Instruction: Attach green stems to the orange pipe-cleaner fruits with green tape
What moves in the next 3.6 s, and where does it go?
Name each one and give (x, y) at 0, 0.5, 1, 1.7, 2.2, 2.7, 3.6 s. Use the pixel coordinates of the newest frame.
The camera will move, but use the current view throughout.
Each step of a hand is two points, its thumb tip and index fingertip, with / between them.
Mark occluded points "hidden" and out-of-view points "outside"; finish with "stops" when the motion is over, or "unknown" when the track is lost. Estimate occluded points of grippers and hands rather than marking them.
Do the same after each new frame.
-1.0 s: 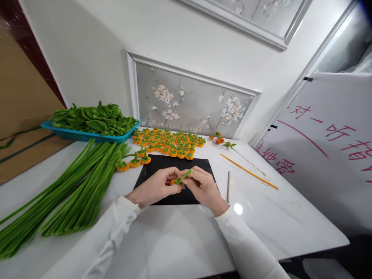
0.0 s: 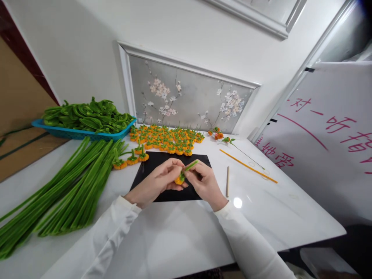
orange pipe-cleaner fruit with green stem: (181, 177) (180, 175) (178, 173) (180, 183) (176, 187) (175, 184) (178, 190)
left hand: (183, 172)/(184, 167) (182, 166)/(182, 166) (187, 181)/(184, 171) (186, 182)/(182, 183) (183, 184)/(175, 188) (183, 180)/(177, 188) (184, 188)/(180, 192)
right hand: (186, 172)/(186, 176) (187, 171)/(186, 175) (185, 173)/(183, 176) (185, 177)/(183, 182) (183, 178)/(182, 184) (184, 177)/(182, 176) (180, 178)/(183, 182)

